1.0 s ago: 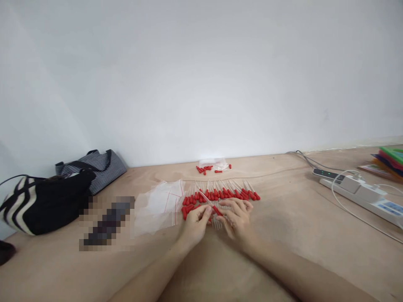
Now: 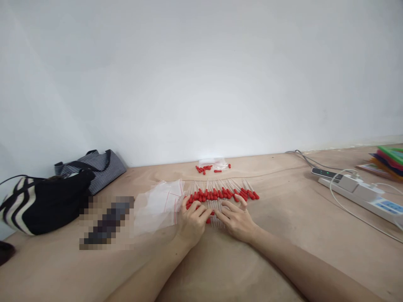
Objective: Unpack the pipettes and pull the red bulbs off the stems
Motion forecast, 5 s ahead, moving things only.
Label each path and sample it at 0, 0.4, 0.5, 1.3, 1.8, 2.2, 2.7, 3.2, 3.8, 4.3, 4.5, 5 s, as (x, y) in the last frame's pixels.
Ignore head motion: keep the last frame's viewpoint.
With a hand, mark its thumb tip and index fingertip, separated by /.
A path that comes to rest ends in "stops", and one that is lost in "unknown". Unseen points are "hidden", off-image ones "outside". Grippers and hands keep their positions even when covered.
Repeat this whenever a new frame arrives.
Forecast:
glass pipette with red bulb: hidden hidden hidden hidden hidden hidden (250, 193) (244, 191) (212, 212) (213, 212) (218, 207) (218, 205)
left hand: (209, 211)/(213, 213) (206, 214)/(214, 213) (206, 212)/(213, 214) (192, 204)/(197, 197) (207, 209)/(204, 206) (223, 245)/(228, 231) (238, 253)/(245, 226) (228, 226)/(232, 219) (212, 214)/(210, 215) (215, 224)/(211, 213) (207, 232)/(201, 225) (203, 202)/(202, 204)
right hand: (222, 214)/(215, 213) (224, 216)/(214, 215) (224, 215)/(214, 216) (240, 208)/(236, 212) (232, 211)/(227, 213) (238, 199)/(234, 200) (251, 195)/(248, 196) (246, 193)/(240, 190) (227, 215)/(217, 212) (223, 211)/(218, 211) (227, 207)/(222, 207) (227, 207)/(222, 206)

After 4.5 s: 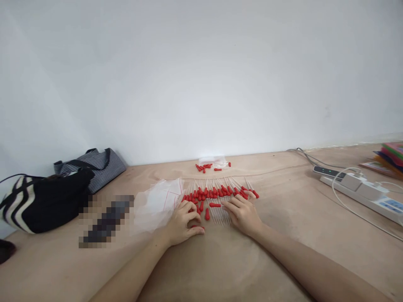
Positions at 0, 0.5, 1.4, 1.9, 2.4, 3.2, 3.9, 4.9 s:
glass pipette with red bulb: (217, 206) (218, 204) (215, 219) (195, 210) (180, 203) hidden hidden hidden
glass pipette with red bulb: hidden hidden hidden hidden hidden (192, 192) (215, 213) (215, 219)
left hand: (206, 231)/(200, 223) (203, 200)/(201, 202) (211, 218)/(215, 219) (188, 199)/(193, 194) (183, 203)/(180, 202) (198, 194)/(192, 198) (210, 215)/(210, 216) (213, 217)/(214, 219)
right hand: (226, 206)/(221, 205) (226, 205)/(222, 205) (226, 219)/(216, 217) (245, 208)/(232, 200) (236, 208)/(233, 215) (232, 208)/(231, 210) (225, 212)/(220, 204) (226, 219)/(217, 217)

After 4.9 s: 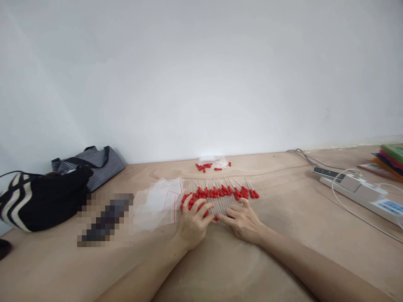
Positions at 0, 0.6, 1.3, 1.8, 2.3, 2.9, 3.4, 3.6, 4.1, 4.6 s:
glass pipette with red bulb: hidden hidden hidden (197, 188) (203, 197) (218, 217) (217, 219) (217, 219) hidden hidden
left hand: (213, 216)/(214, 218) (183, 197)/(188, 192) (195, 205)/(194, 203) (204, 187)/(198, 194) (197, 201)/(195, 206) (217, 218)/(219, 214) (216, 218)/(215, 219) (216, 218)/(214, 220) (191, 202)/(196, 196) (196, 201)/(193, 201)
right hand: (226, 218)/(217, 217) (246, 205)/(236, 202) (234, 207)/(231, 210) (237, 205)/(233, 207) (235, 204)/(230, 193) (225, 217)/(222, 216) (228, 219)/(219, 217) (228, 219)/(216, 215) (246, 202)/(237, 198) (241, 207)/(234, 205)

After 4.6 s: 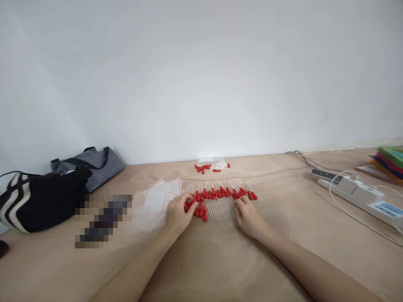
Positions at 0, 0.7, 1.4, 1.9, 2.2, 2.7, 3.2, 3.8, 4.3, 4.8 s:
glass pipette with red bulb: hidden (200, 190) (214, 213) (214, 215) (214, 218) (210, 215) (173, 202) hidden hidden hidden
glass pipette with red bulb: hidden hidden hidden hidden hidden hidden hidden (241, 190) (239, 193) (215, 202)
left hand: (195, 203)/(192, 202) (206, 190)/(201, 194) (209, 214)/(209, 215) (212, 215)/(216, 212) (212, 216)/(213, 216) (206, 212)/(208, 214) (178, 203)/(177, 199) (186, 202)/(185, 201) (213, 221)/(213, 222) (214, 208)/(219, 209)
right hand: (239, 208)/(232, 207) (239, 199)/(237, 205) (228, 210)/(220, 203) (225, 215)/(216, 212) (224, 217)/(218, 218) (231, 216)/(216, 212) (244, 208)/(239, 207) (238, 209)/(232, 206) (235, 191)/(239, 196) (222, 209)/(223, 211)

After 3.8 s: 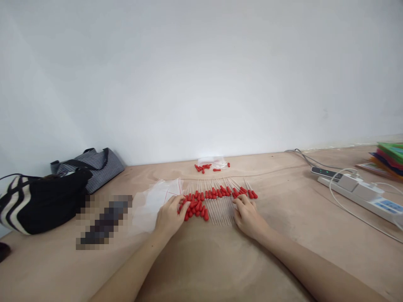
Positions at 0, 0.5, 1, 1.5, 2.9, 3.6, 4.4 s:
glass pipette with red bulb: (241, 190) (239, 192) (216, 202) (210, 210) hidden (189, 204) hidden
left hand: (187, 202)/(186, 201) (213, 221)/(214, 221) (215, 207)/(220, 208) (210, 210)/(212, 209) (189, 199)/(192, 198) (188, 208)/(188, 209) (197, 221)/(198, 220)
right hand: (238, 209)/(232, 205) (235, 191)/(239, 195) (223, 208)/(223, 211) (221, 211)/(215, 204) (239, 203)/(228, 194) (245, 209)/(238, 206) (246, 197)/(241, 199)

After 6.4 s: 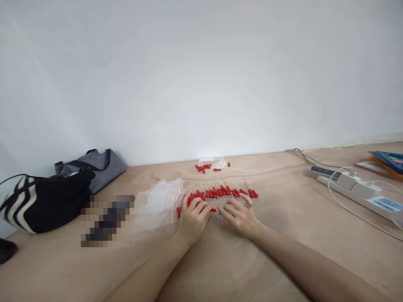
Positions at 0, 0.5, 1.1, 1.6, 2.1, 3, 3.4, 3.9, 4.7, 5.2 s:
glass pipette with red bulb: (214, 210) (215, 212) (192, 205) (177, 201) hidden hidden hidden hidden hidden hidden
glass pipette with red bulb: hidden hidden hidden (241, 191) (241, 191) (225, 199) (207, 205) (214, 212) (210, 211) (176, 197)
left hand: (212, 210)/(214, 209) (213, 210)/(213, 212) (191, 198)/(195, 198) (179, 203)/(176, 203) (192, 202)/(192, 203) (218, 213)/(221, 207) (210, 207)/(209, 213) (213, 213)/(215, 212) (203, 206)/(206, 211) (179, 198)/(176, 197)
right hand: (225, 211)/(217, 212) (224, 213)/(216, 214) (240, 202)/(227, 193) (249, 203)/(242, 203) (242, 203)/(238, 204) (230, 200)/(232, 207) (225, 210)/(223, 208) (226, 212)/(219, 214) (230, 215)/(214, 210) (252, 202)/(249, 204)

